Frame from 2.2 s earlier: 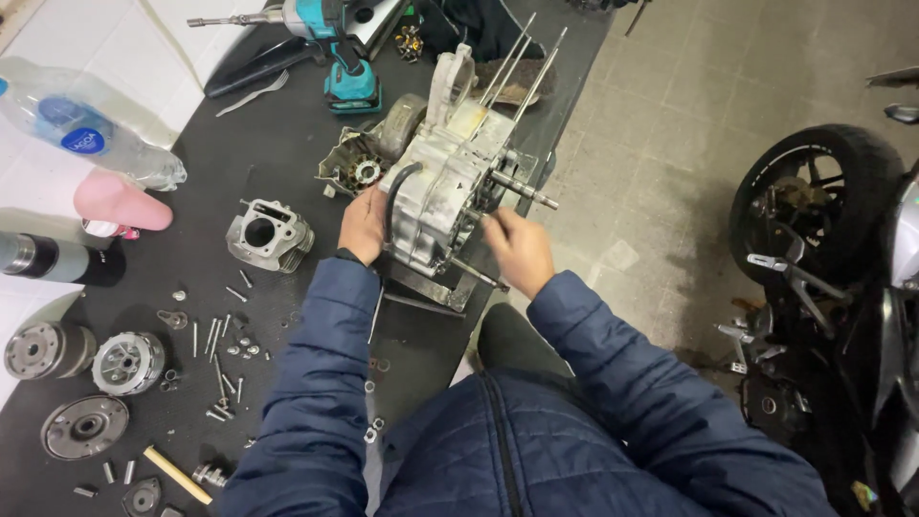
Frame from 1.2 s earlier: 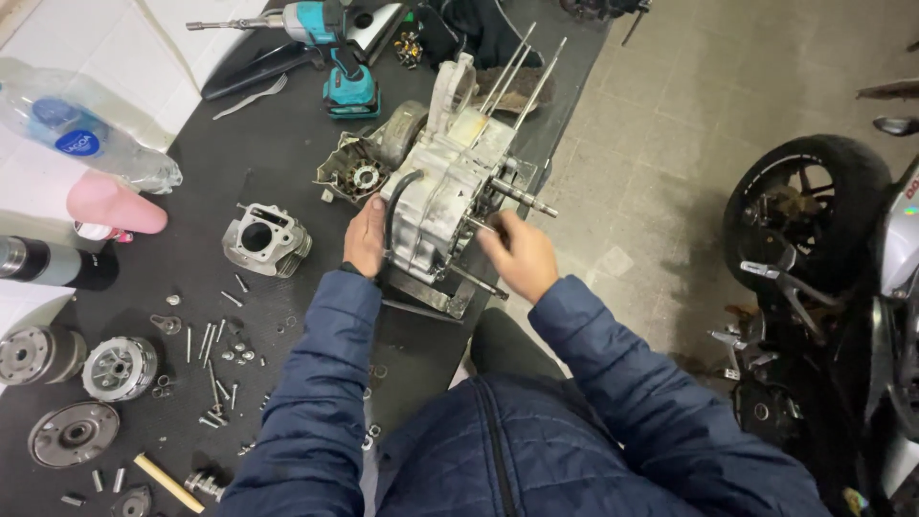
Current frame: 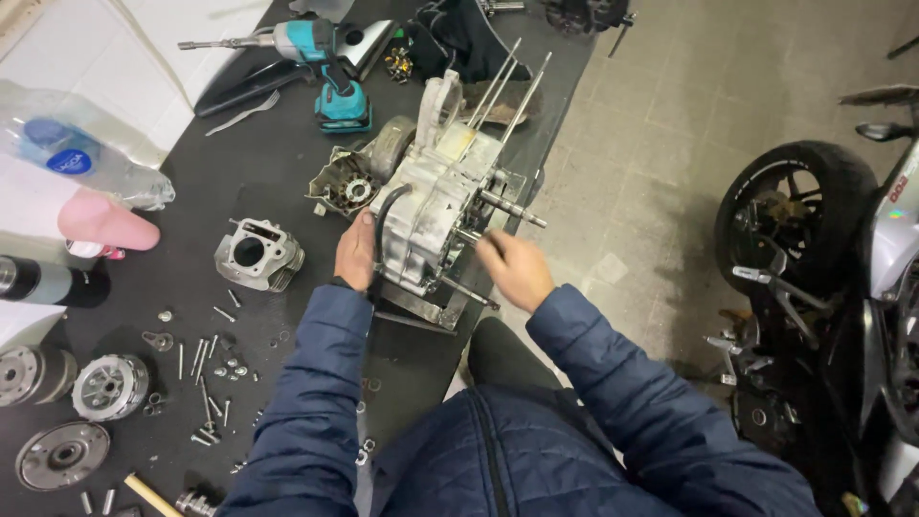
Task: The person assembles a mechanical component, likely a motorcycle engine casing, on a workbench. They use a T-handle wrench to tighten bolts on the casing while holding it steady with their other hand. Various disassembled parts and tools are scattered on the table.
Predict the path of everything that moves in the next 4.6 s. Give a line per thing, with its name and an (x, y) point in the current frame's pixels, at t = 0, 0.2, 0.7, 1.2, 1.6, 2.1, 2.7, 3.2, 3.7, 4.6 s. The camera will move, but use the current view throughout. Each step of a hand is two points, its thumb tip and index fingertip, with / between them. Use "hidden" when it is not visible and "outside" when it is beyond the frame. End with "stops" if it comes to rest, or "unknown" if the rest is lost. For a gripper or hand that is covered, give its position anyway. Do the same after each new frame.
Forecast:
left hand: (366, 215)/(380, 206) (362, 215)/(374, 210) (377, 217)/(379, 209) (375, 223)/(378, 213) (381, 222)/(383, 212) (377, 224)/(379, 214) (379, 226)/(385, 219) (376, 225)/(380, 217) (382, 222)/(383, 211) (376, 221)/(385, 224)
right hand: (483, 241)/(485, 259) (481, 234)/(481, 255) (474, 243)/(483, 246) (487, 225)/(493, 244) (482, 237)/(489, 236) (480, 236)/(484, 257) (482, 246)/(486, 257) (486, 237)/(485, 264) (492, 231)/(489, 263) (477, 244)/(483, 250)

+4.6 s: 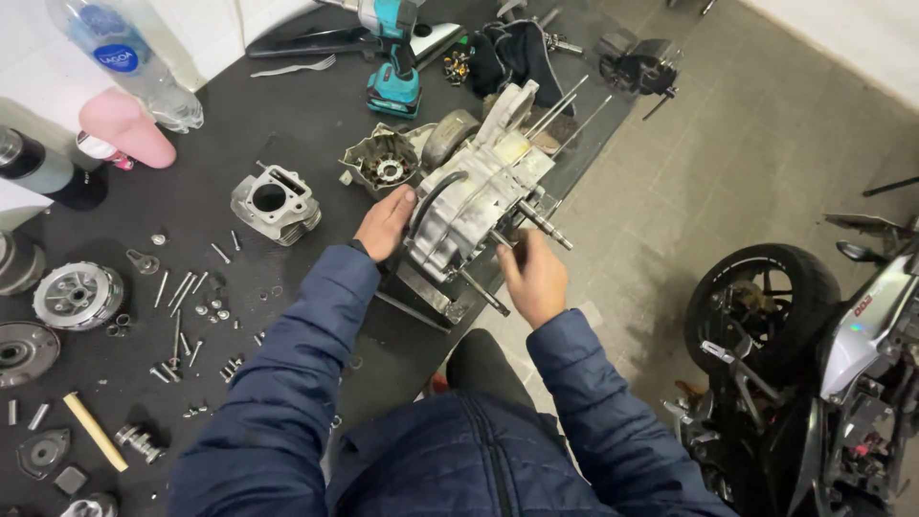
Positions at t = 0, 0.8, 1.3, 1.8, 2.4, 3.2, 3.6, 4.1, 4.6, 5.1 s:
red T-handle wrench: hidden hidden (363, 327) (345, 338) (346, 322) (458, 365) (480, 363) (540, 251) (516, 245) (513, 242)
left hand: (410, 195)/(414, 201) (419, 192)/(423, 203) (385, 207)/(385, 206) (349, 347)/(333, 342) (341, 338)/(328, 339) (444, 372)/(444, 357) (450, 346)/(449, 328) (411, 181)/(422, 174) (415, 193)/(426, 189) (417, 193)/(425, 188)
right hand: (506, 243)/(507, 250) (508, 241)/(501, 265) (529, 241)/(509, 263) (494, 244)/(497, 262) (494, 245)/(499, 261) (479, 400)/(472, 359) (480, 378)/(480, 360) (530, 260)/(531, 235) (515, 262)/(513, 238) (508, 243)/(515, 231)

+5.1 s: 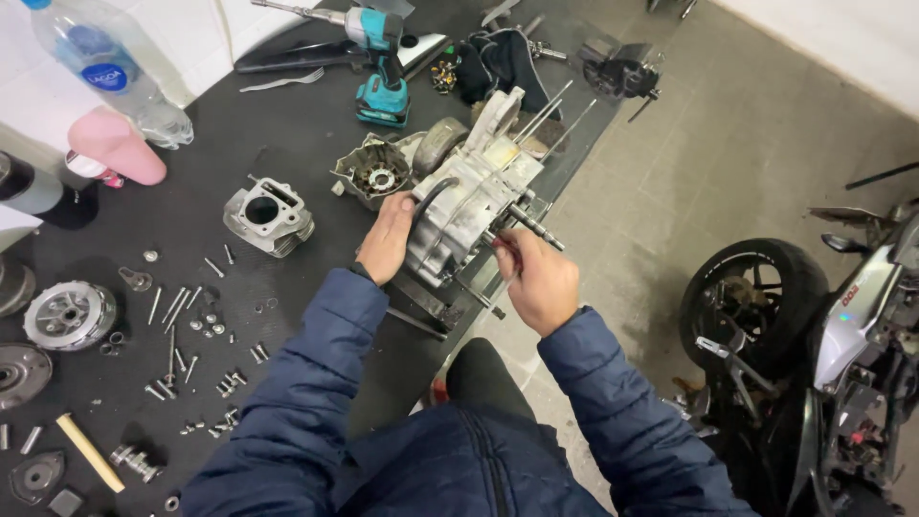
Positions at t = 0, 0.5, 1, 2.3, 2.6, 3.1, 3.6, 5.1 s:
red T-handle wrench: (503, 247) (542, 255) (474, 342) (355, 370) stops
steel transmission shaft: (491, 237) (491, 237) (491, 237) (500, 247) (504, 250) stops
left hand: (405, 203)/(415, 197) (405, 203)/(415, 196) (352, 240)/(354, 221) (362, 239)/(358, 227) (410, 198)/(410, 200) (406, 202)/(408, 209) (403, 199)/(403, 208) (397, 198)/(400, 201)
right hand: (499, 248)/(505, 236) (519, 255)/(515, 242) (456, 372)/(451, 362) (502, 257)/(508, 261) (518, 246)/(497, 276) (502, 262)/(510, 270) stops

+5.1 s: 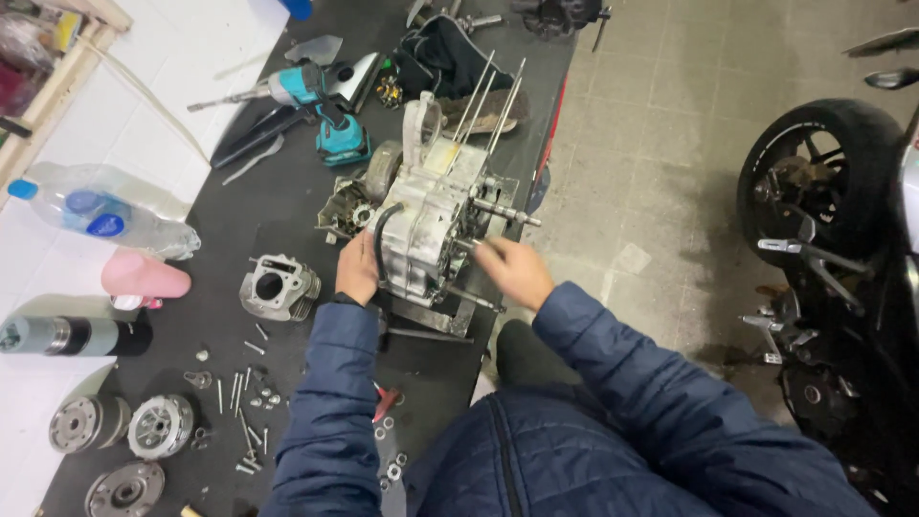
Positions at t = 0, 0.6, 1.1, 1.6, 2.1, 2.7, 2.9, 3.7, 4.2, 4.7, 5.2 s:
red T-handle wrench: (383, 396) (383, 396) (383, 396) (365, 368) (342, 372) (498, 313) (515, 282) (486, 246) stops
steel transmission shaft: (470, 244) (471, 245) (442, 267) (456, 249) (445, 247) stops
left hand: (367, 229)/(376, 229) (368, 228)/(377, 229) (347, 256)/(353, 260) (396, 371)/(378, 383) (353, 373)/(339, 371) (481, 330)/(467, 303) (470, 334)/(455, 306) (434, 274)/(363, 221) (414, 267)/(360, 220) (381, 231)/(387, 245) (382, 238)/(388, 239)
right hand: (479, 250)/(486, 258) (473, 248)/(484, 249) (486, 246)/(497, 261) (495, 236)/(495, 271) (520, 255)/(517, 278) (475, 363)/(459, 337) (499, 309)/(491, 275) (482, 247)/(477, 235) (487, 234)/(474, 238) (478, 252)/(473, 235) (475, 247)/(472, 240)

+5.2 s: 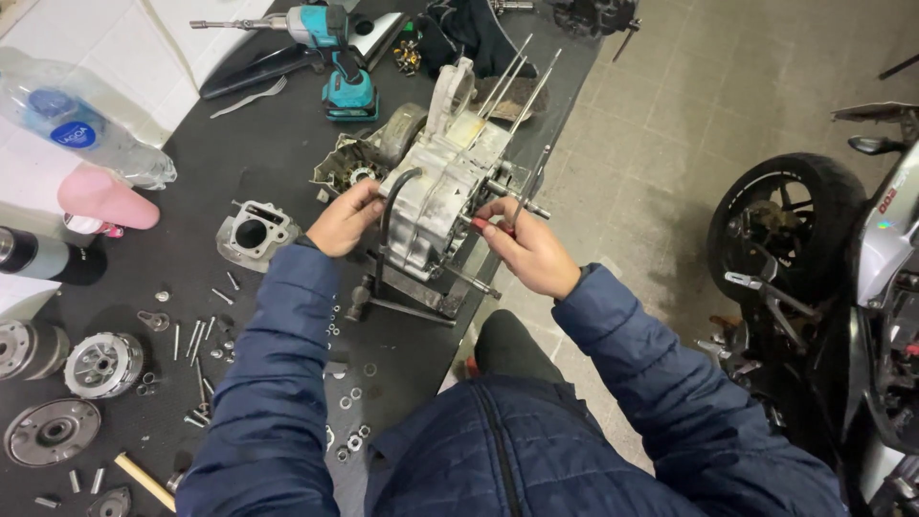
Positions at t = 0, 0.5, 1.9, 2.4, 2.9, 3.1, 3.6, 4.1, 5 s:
red T-handle wrench: (508, 224) (484, 227) (508, 225) (508, 224) (513, 216) (513, 216) (514, 220) (471, 355) (369, 336)
steel transmission shaft: (468, 220) (468, 220) (468, 220) (468, 220) (468, 220) (468, 220) (468, 220) (468, 220) (500, 225)
right hand: (485, 229)/(482, 221) (480, 240)/(477, 216) (484, 236)/(483, 216) (485, 234)/(483, 220) (492, 223)/(479, 227) (493, 221)/(480, 226) (500, 214)/(475, 225) (470, 367)/(464, 355) (476, 241)/(494, 224)

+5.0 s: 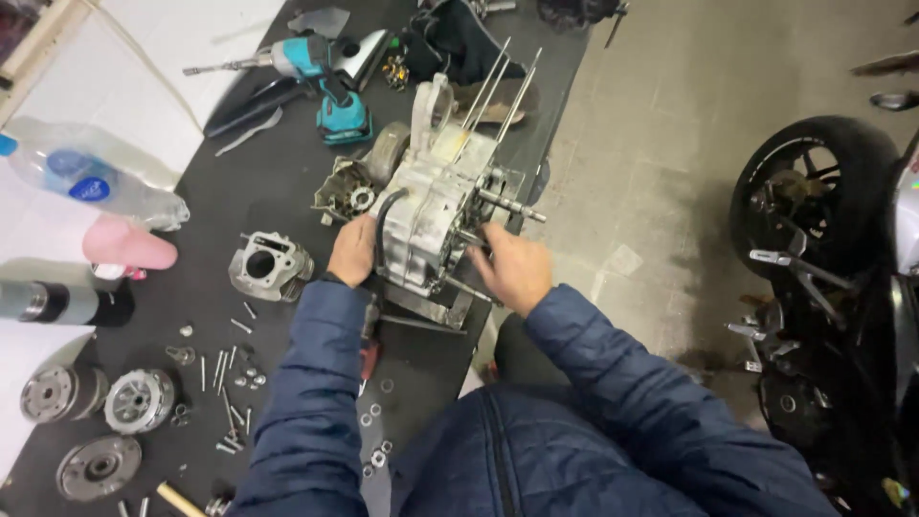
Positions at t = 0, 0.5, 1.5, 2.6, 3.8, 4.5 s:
left hand: (371, 221)/(378, 226) (367, 216)/(375, 224) (365, 215)/(381, 219) (366, 217)/(385, 217) stops
right hand: (469, 252)/(485, 232) (466, 244)/(477, 235) (470, 239)/(476, 242) (465, 243)/(480, 231) (478, 226)/(477, 254) (468, 250)/(479, 225)

